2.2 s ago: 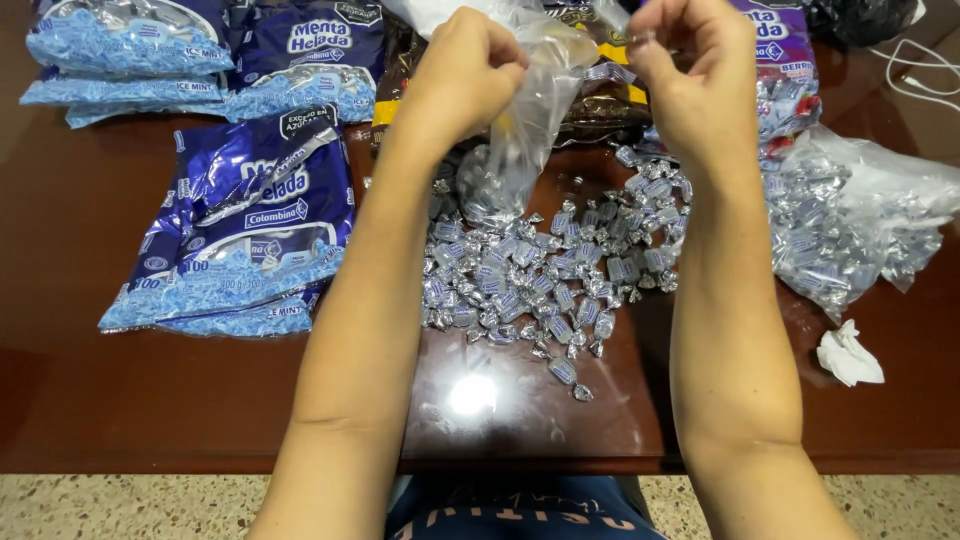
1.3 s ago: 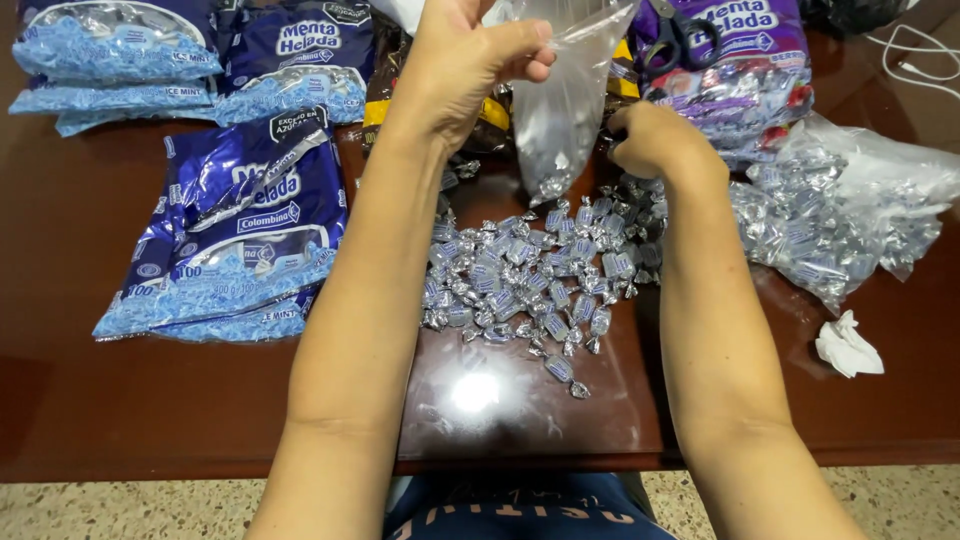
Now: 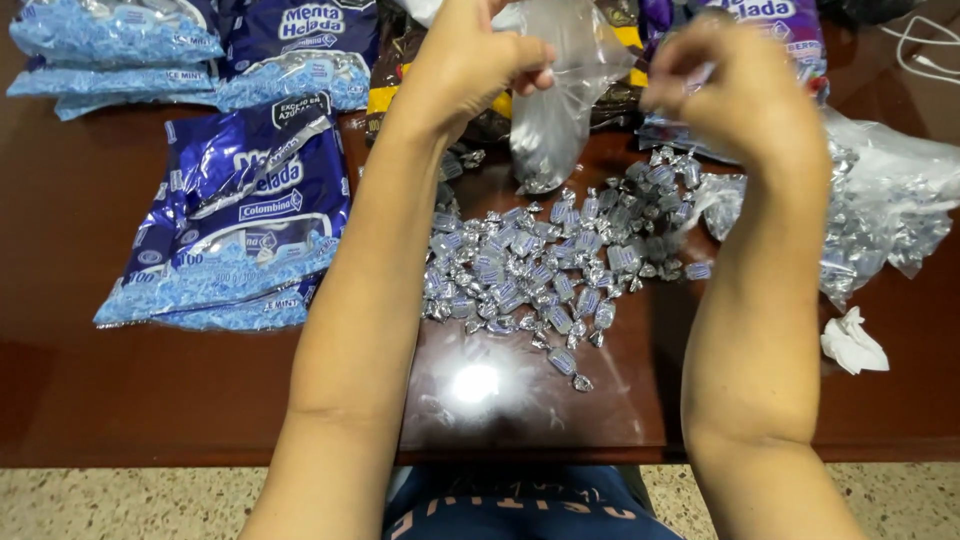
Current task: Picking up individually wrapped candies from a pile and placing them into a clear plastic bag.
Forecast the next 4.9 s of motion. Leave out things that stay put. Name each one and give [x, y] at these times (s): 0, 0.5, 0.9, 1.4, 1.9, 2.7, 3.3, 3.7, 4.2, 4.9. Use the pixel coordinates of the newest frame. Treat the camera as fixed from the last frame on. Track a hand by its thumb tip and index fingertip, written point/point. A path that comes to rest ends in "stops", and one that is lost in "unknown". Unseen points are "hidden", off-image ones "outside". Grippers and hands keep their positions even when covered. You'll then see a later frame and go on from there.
left hand: [544, 57]/outside [531, 44]/outside [538, 56]/outside [553, 64]/outside [547, 65]/outside [557, 72]/[568, 0] [558, 74]/[573, 6] [552, 73]/[563, 4] [551, 72]/[565, 2] [553, 82]/[564, 7]
right hand: [644, 105]/[651, 83] [591, 200]/[583, 171] [651, 56]/[662, 49] [642, 126]/[646, 91] [601, 197]/[586, 180] outside [642, 22]/[633, 4] [644, 182]/[642, 155] [615, 186]/[621, 166] [628, 82]/[637, 64]

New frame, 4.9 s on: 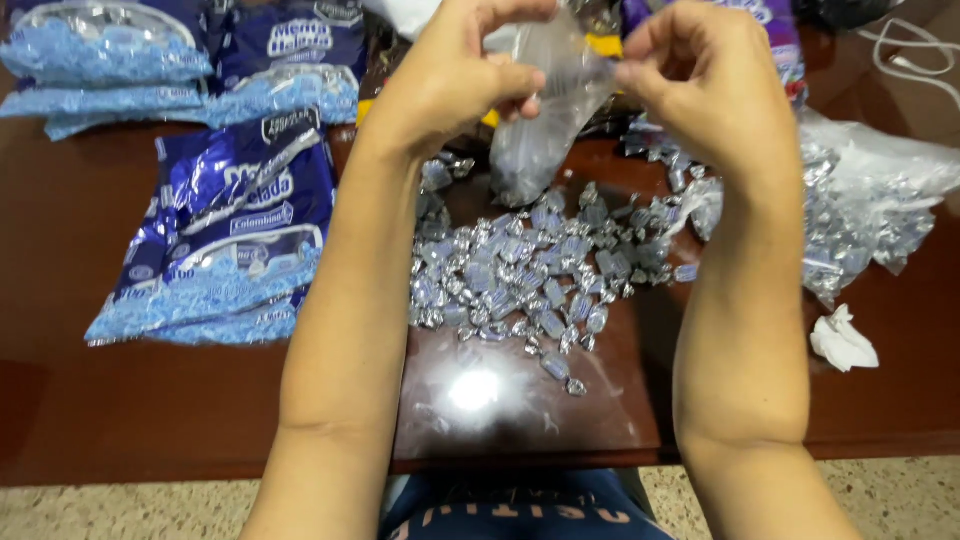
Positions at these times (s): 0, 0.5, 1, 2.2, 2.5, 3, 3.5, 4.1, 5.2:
clear plastic bag of candies: [543, 120] [545, 117] [546, 121] [581, 47] [562, 6] [668, 13] [537, 45] [567, 131] [553, 92]
left hand: [540, 83]/[549, 9] [539, 73]/[553, 4] [543, 79]/[559, 10] outside/[625, 81] outside outside [538, 15]/[524, 10] [592, 37]/[606, 5] [555, 30]/[540, 46]
right hand: [615, 81]/[623, 64] [606, 207]/[590, 176] [596, 39]/[583, 23] [620, 20]/[612, 36] outside/[596, 16] outside [560, 95]/[566, 91] [587, 43]/[586, 47] [564, 34]/[595, 9]

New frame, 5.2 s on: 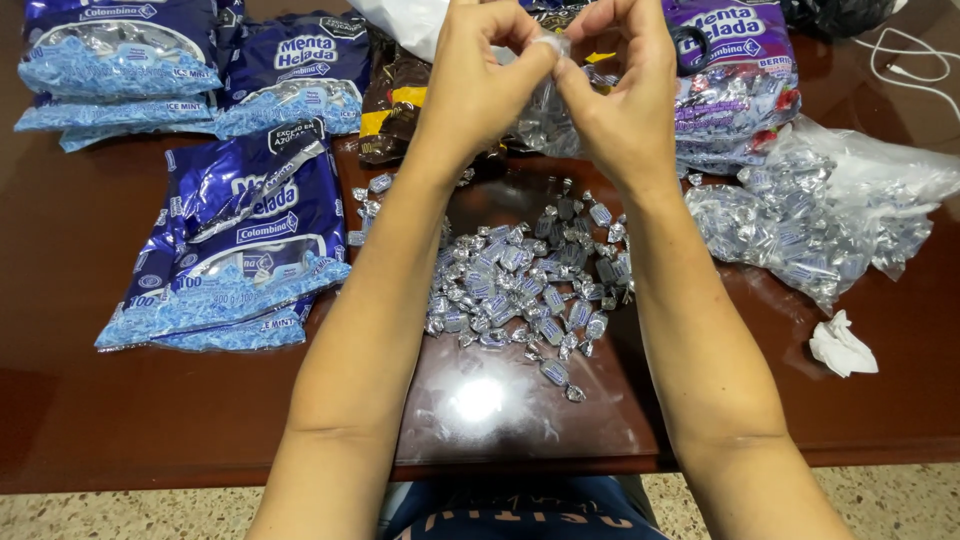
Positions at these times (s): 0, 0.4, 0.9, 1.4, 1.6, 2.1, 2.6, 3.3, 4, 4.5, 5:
clear plastic bag of candies: [549, 108] [548, 110] [569, 124] [594, 168] [567, 146] [558, 79] [574, 74] [781, 183] [830, 221] stops
clear plastic bag: hidden hidden hidden hidden hidden hidden hidden hidden hidden [547, 40] [628, 30]
left hand: [550, 49]/[535, 65] [564, 32]/[569, 37] [584, 29]/[586, 18] [655, 85]/[646, 114] [607, 42]/[615, 41] outside/[522, 9] outside [745, 169]/[740, 119] [554, 126]/[553, 98] [515, 109]/[504, 117] [469, 85]/[504, 89]
right hand: [558, 53]/[587, 30] [557, 53]/[562, 39] [589, 21]/[580, 16] outside outside [508, 100]/[513, 10] [515, 87]/outside [753, 198]/[769, 134] [566, 92]/[540, 33] [575, 23]/[583, 30] outside

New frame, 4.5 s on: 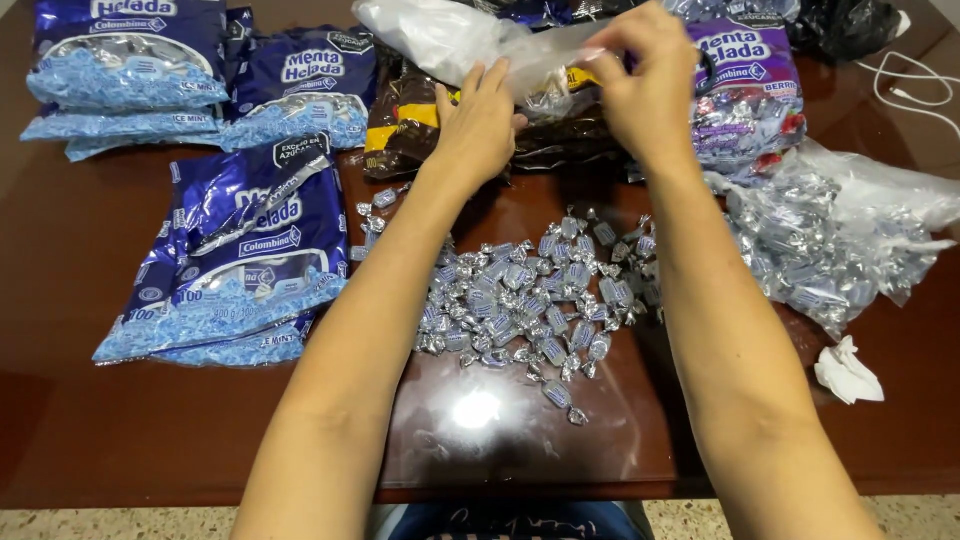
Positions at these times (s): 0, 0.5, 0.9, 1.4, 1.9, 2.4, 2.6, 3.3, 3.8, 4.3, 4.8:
clear plastic bag: [555, 63] [637, 57] [605, 75] [649, 74] [781, 99] [635, 146] [597, 151] [634, 55] [606, 52] [593, 105] [570, 121]
empty clear plastic bag: hidden hidden [613, 200] [658, 189] [552, 82] [439, 51] [286, 118] stops
left hand: [521, 128]/[510, 136] [476, 104]/[510, 108] [562, 110]/[568, 92] [601, 177]/[597, 172] [447, 58]/[450, 21] [455, 36]/outside [631, 112]/outside [501, 57]/[500, 6] [499, 26]/outside [583, 55]/[542, 5] [482, 72]/[503, 63]
right hand: [583, 47]/[592, 53] outside outside/[670, 12] outside outside [696, 59]/[681, 28] [633, 44]/[649, 20] outside [751, 0]/outside [687, 2]/outside [664, 98]/[639, 92]

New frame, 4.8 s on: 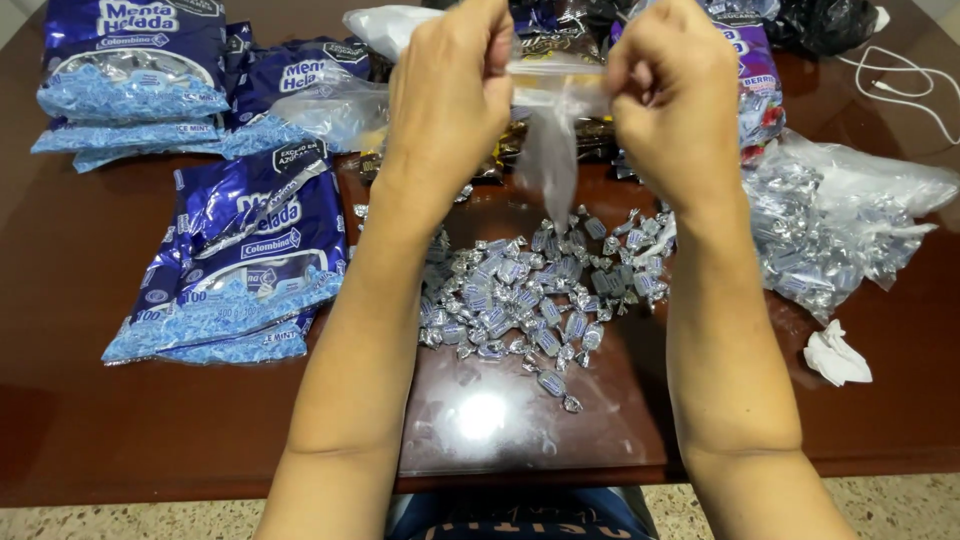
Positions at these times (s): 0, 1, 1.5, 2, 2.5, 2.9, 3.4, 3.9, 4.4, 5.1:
clear plastic bag: [555, 120] [454, 81] [470, 91] [489, 122] [494, 117] [436, 72] [441, 69] [474, 90] [502, 148] [521, 105]
left hand: [471, 76]/[490, 67] [405, 38]/[447, 29] [434, 45]/[457, 31] [474, 100]/[486, 60] [494, 109]/[495, 29] [406, 48]/[388, 46] [422, 50]/[401, 40] [457, 77]/[469, 17] [523, 132]/[547, 69] [510, 107]/[525, 34]
right hand: [644, 96]/[619, 91] [485, 231]/[457, 217] [520, 234]/[501, 208] [565, 129]/[552, 116] [539, 79]/[534, 57] [445, 217]/[375, 200] [479, 208]/[445, 207] [539, 162]/[510, 143] [531, 103]/[520, 89] [558, 153]/[552, 144]

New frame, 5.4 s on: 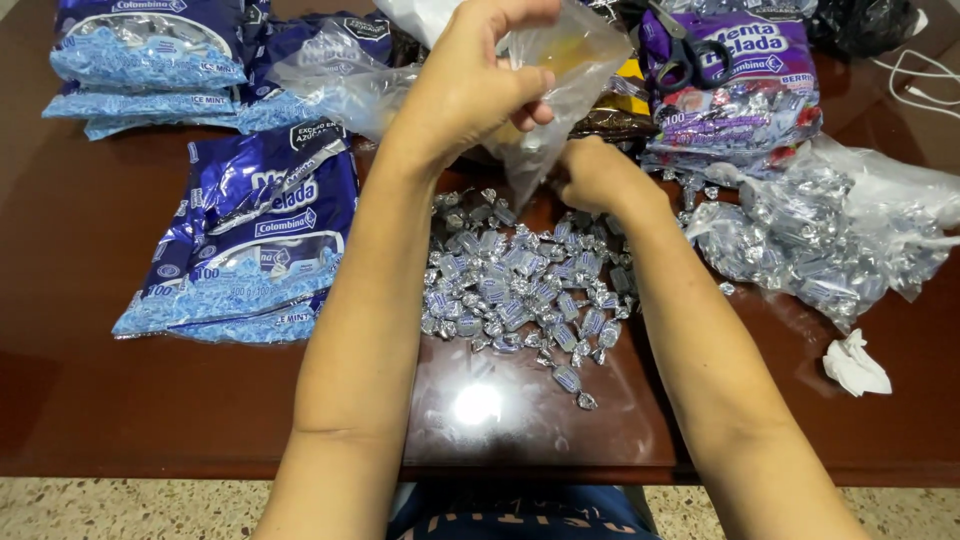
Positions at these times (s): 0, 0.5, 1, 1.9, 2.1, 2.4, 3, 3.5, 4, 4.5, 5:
clear plastic bag: [562, 93] [551, 117] [570, 95] [574, 106] [581, 107] [580, 103] [588, 114] [569, 107] [563, 103] [561, 117] [577, 108]
left hand: [548, 78]/[555, 8] [570, 94]/[575, 18] [553, 82]/[556, 15] [571, 88]/[586, 15] [570, 98]/[589, 18] [567, 97]/[579, 16] [581, 104]/[602, 27] [560, 91]/[559, 24] [555, 85]/[562, 30] [567, 105]/[579, 29] [585, 76]/[579, 21]
right hand: [570, 194]/[553, 178] [585, 80]/[590, 54] [607, 71]/[598, 48] [583, 84]/[604, 42] [610, 55]/[628, 14] [615, 211]/[609, 181] [648, 52]/[683, 27] [592, 195]/[594, 168] [592, 171]/[593, 157] [577, 90]/[585, 40] [579, 237]/[558, 185]

